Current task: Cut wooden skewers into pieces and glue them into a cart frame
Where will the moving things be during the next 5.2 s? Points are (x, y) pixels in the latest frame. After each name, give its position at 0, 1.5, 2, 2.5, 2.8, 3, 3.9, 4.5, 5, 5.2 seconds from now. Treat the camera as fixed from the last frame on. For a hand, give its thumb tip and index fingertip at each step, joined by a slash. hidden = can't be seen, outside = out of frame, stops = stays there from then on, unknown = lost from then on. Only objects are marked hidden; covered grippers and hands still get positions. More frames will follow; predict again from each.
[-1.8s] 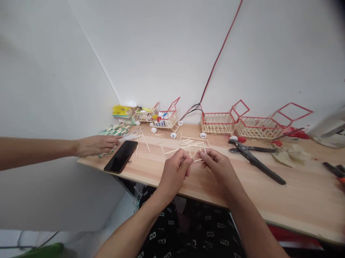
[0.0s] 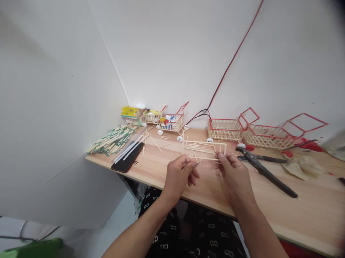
rectangular wooden skewer frame: (204, 151) (203, 152) (200, 157) (195, 156) (194, 156) (194, 157) (193, 158) (194, 160) stops
left hand: (197, 162)/(196, 170) (197, 161)/(192, 171) (198, 156)/(200, 152) (198, 148)/(201, 151) (195, 148)/(198, 151) (195, 148)/(197, 152) (194, 149)/(198, 154) (197, 152)/(198, 154) (198, 152)/(198, 156) (197, 152)/(200, 156)
right hand: (218, 153)/(216, 153) (217, 154)/(213, 155) (211, 155)/(209, 158) (209, 157)/(204, 159) (209, 159)/(205, 162) (209, 159)/(206, 164) (264, 168)/(268, 168) outside outside outside

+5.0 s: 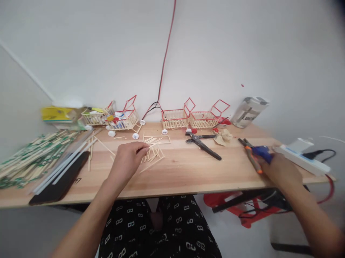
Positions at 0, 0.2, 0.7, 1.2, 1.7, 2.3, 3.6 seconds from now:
rectangular wooden skewer frame: (147, 158) (147, 159) (147, 162) (147, 164) stops
blue hot glue gun: (264, 153) (279, 147) (186, 168) (177, 170) (176, 170) stops
left hand: (148, 149)/(150, 152) (148, 149)/(151, 153) (150, 152)/(152, 158) (150, 153)/(152, 160) (150, 153)/(151, 158) stops
right hand: (259, 156)/(267, 158) (268, 152)/(271, 159) (192, 174)/(190, 178) (185, 176)/(188, 182) (184, 175)/(190, 184) (185, 176)/(188, 182) (183, 176)/(187, 183)

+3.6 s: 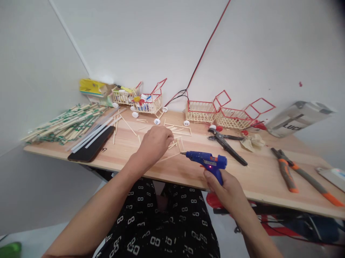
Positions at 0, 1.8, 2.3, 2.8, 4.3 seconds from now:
rectangular wooden skewer frame: (166, 150) (154, 133) (175, 142) (186, 146) (187, 140)
blue hot glue gun: (209, 162) hidden hidden hidden (323, 172)
left hand: (171, 138)/(172, 144) (161, 120)/(159, 123) (180, 133)/(181, 137) (192, 138)/(191, 143) (178, 122)/(179, 119)

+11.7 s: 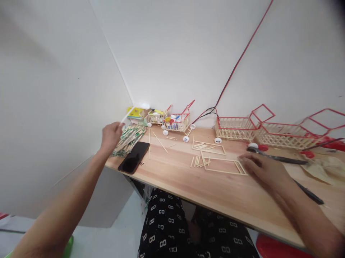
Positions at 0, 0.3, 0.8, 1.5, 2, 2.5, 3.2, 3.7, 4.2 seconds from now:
blue hot glue gun: hidden hidden outside outside outside outside (244, 164) stops
long white glue stick: (125, 118) (178, 149) (235, 181) hidden outside hidden (272, 191) (303, 198) (318, 201)
left hand: (124, 126)/(126, 130) (183, 152)/(186, 153) (239, 186)/(243, 197) (260, 213)/(233, 205) (258, 212)/(234, 205) (261, 209)/(254, 209) (252, 188)/(261, 181) (252, 183)/(256, 181) (254, 186)/(254, 182)
right hand: (245, 159)/(242, 160) (252, 157)/(246, 161) (243, 177)/(237, 179) outside outside outside (249, 188)/(239, 180) (326, 208)/(296, 203) (330, 205)/(308, 200)

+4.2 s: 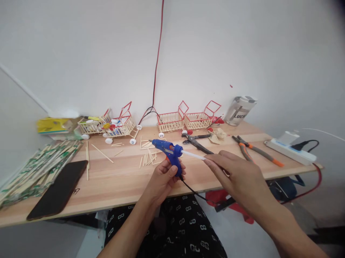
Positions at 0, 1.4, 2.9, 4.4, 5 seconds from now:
blue hot glue gun: (170, 152) (182, 156) (179, 156) (176, 152) (179, 152)
long white glue stick: (208, 161) (224, 169) (218, 168) (216, 163) (215, 164)
left hand: (178, 167)/(180, 163) (189, 173)/(187, 170) (187, 172)/(186, 172) (184, 168)/(185, 165) (186, 168)/(185, 170)
right hand: (208, 161)/(204, 163) (219, 167)/(217, 174) (210, 164)/(208, 172) (208, 160)/(207, 166) (207, 162)/(207, 165)

